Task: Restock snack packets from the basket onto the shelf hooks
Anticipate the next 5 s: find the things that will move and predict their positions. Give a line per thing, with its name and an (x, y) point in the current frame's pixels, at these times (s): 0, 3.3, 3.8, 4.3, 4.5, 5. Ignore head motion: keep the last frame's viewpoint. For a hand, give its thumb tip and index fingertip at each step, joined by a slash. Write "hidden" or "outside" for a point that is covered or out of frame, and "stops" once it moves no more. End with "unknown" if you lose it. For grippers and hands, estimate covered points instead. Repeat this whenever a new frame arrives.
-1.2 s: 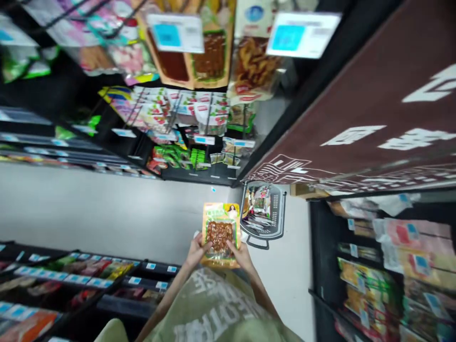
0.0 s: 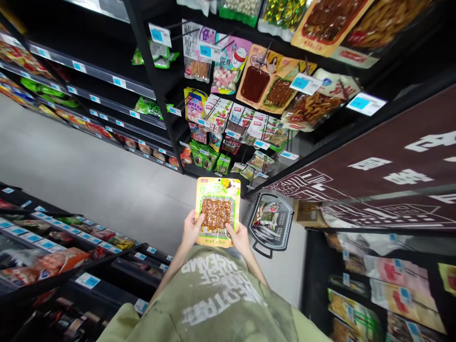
yellow-green meatball snack packet: (217, 212) (305, 177) (295, 174) (294, 134) (295, 118) (293, 100)
left hand: (204, 215)/(203, 215) (300, 173)/(284, 158) (291, 162)/(280, 164) (292, 117)/(281, 117) (294, 102)/(284, 104) (283, 88)/(278, 85)

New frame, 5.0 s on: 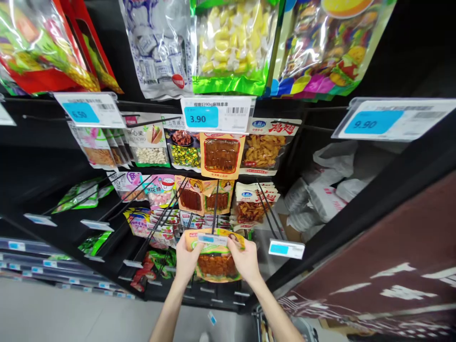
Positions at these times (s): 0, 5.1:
left hand: (202, 241)/(198, 234) outside
right hand: (227, 238)/(224, 241) outside

